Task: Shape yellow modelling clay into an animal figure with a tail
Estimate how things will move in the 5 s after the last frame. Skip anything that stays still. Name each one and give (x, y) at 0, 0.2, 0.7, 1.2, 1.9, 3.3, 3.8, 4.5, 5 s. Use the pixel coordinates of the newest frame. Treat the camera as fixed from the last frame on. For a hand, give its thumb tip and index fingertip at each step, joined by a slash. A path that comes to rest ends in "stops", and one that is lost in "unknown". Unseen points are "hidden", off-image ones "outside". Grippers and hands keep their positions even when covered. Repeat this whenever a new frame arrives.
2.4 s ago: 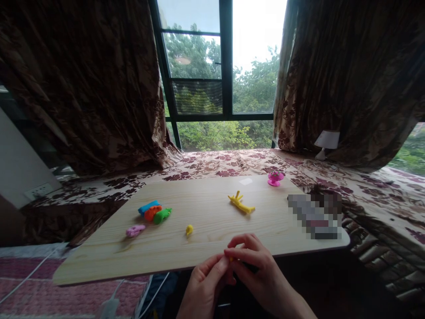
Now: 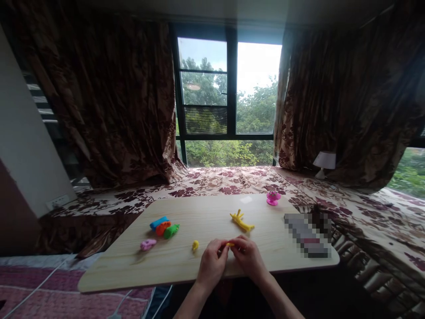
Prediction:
small yellow clay strip: (229, 245) (229, 246) (229, 247) (231, 247) (239, 251) hidden hidden (246, 245) (247, 248)
left hand: (228, 245)/(232, 243) (228, 246)/(231, 244) (230, 247)/(232, 246) (230, 249)/(233, 246) (225, 261)/(229, 258) (225, 262)/(229, 262) (225, 262)/(229, 262) (226, 257)/(230, 256) (233, 249)/(236, 243)
right hand: (233, 246)/(227, 244) (232, 248)/(227, 245) (233, 247)/(231, 247) (233, 249)/(229, 245) (246, 258)/(239, 251) (237, 275)/(235, 250) (240, 268)/(234, 251) (249, 245)/(242, 244) (251, 247)/(245, 247)

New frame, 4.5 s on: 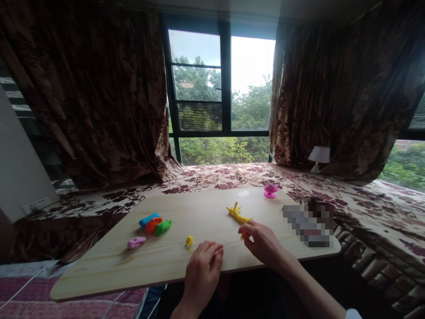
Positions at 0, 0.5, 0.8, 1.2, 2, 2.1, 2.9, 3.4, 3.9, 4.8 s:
yellow clay animal figure: (239, 216) (239, 216) (239, 216) (239, 216) (236, 215) (235, 216) (207, 230) (210, 236) (211, 238) (218, 234)
small yellow clay strip: (242, 237) (243, 239) (236, 241) (238, 241) hidden hidden (235, 231) (229, 243) (226, 245) (232, 248)
left hand: (221, 250)/(225, 249) (229, 241)/(232, 235) (234, 244)/(235, 238) (232, 242)/(234, 236) (222, 233)/(223, 229) (223, 234)/(223, 229) (205, 233)/(207, 223) (207, 241)/(213, 223) (208, 239)/(214, 223) (212, 238)/(216, 224)
right hand: (245, 236)/(239, 236) (248, 238)/(242, 239) (243, 242)/(236, 239) (243, 244)/(236, 243) (237, 215)/(236, 213) (237, 216)/(236, 217) (235, 233)/(232, 230) (229, 247)/(230, 242) (227, 253)/(227, 245) (226, 254)/(227, 244)

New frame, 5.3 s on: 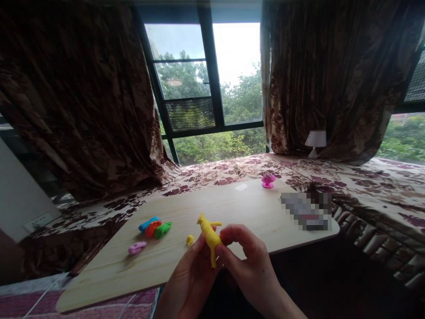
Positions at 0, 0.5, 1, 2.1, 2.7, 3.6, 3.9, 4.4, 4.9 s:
yellow clay animal figure: (210, 235) (209, 235) (213, 236) (211, 265) (213, 272) (211, 272) (212, 275) (210, 265) (214, 266)
left hand: (207, 237)/(211, 225) (208, 237)/(211, 227) (213, 251)/(207, 229) (222, 256)/(219, 242) (221, 254)/(224, 244) (216, 250)/(223, 241) (214, 255)/(219, 241) (210, 261)/(216, 243) (214, 264)/(220, 240)
right hand: (222, 251)/(222, 237) (223, 248)/(210, 235) (226, 242)/(217, 226) (222, 243)/(214, 237) (225, 249)/(215, 243) (224, 259)/(210, 242) (228, 253)/(218, 245) (224, 258)/(221, 251) (224, 257)/(214, 249)

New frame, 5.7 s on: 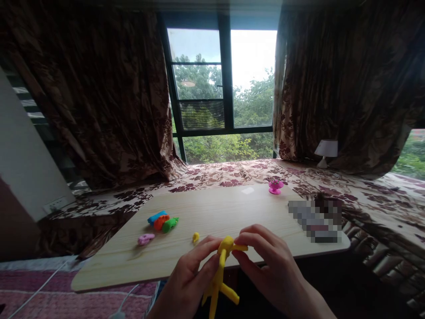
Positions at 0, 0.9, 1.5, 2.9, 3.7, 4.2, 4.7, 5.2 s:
yellow clay animal figure: (220, 268) (219, 271) (219, 253) (219, 274) (217, 220) (228, 219) (223, 221) (219, 221)
left hand: (220, 257)/(229, 237) (215, 256)/(221, 238) (214, 255)/(220, 236) (225, 258)/(231, 239) (216, 223)/(225, 211) (229, 221)/(235, 221) (205, 224)/(208, 217) (203, 247)/(208, 242)
right hand: (241, 254)/(233, 246) (241, 253)/(233, 246) (244, 259)/(241, 230) (239, 253)/(231, 250) (265, 248)/(258, 234) (263, 233)/(257, 231) (262, 232)/(256, 230) (223, 220)/(222, 214)

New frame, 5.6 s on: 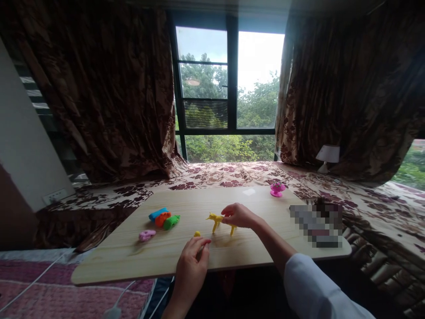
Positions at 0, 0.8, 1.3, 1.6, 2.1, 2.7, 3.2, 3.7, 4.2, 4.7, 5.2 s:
yellow clay animal figure: (224, 220) (221, 217) (217, 220) (217, 220) (217, 219) (218, 236) (216, 240) stops
left hand: (208, 246)/(213, 241) (216, 241)/(214, 231) (215, 239)/(216, 231) (216, 239)/(217, 230) (216, 237)/(219, 227) (212, 240)/(210, 232) (211, 243)/(211, 238) (212, 241)/(213, 229) (211, 241)/(213, 234) (218, 248)/(214, 240) (218, 246)/(220, 244)
right hand: (224, 219)/(222, 216) (218, 210)/(219, 206) (215, 212)/(219, 215) (217, 212)/(221, 216) (218, 208)/(220, 216) (224, 241)/(214, 227) (222, 243)/(209, 228) (221, 242)/(210, 235) (222, 243)/(213, 241) (228, 243)/(218, 228) (224, 245)/(215, 234)

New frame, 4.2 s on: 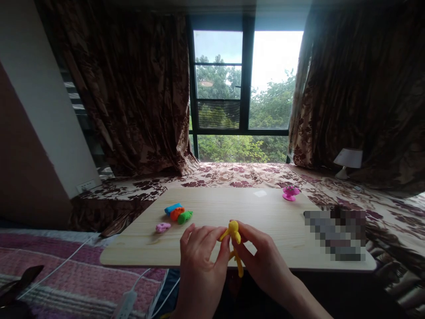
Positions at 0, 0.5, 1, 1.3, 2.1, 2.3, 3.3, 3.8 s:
yellow clay animal figure: (234, 238) (236, 238) (235, 239) (245, 253) (233, 270) (235, 272) (240, 276) (235, 271)
left hand: (227, 238)/(229, 231) (234, 244)/(231, 237) (235, 242)/(236, 241) (217, 235)/(223, 226) (233, 240)/(240, 242) (234, 242)/(240, 236) (237, 249)/(241, 237) (233, 249)/(242, 241)
right hand: (237, 240)/(229, 238) (243, 242)/(233, 225) (240, 243)/(231, 231) (245, 242)/(236, 235) (248, 244)/(242, 243) (247, 249)/(242, 233) (246, 246)/(237, 238) (253, 248)/(248, 240)

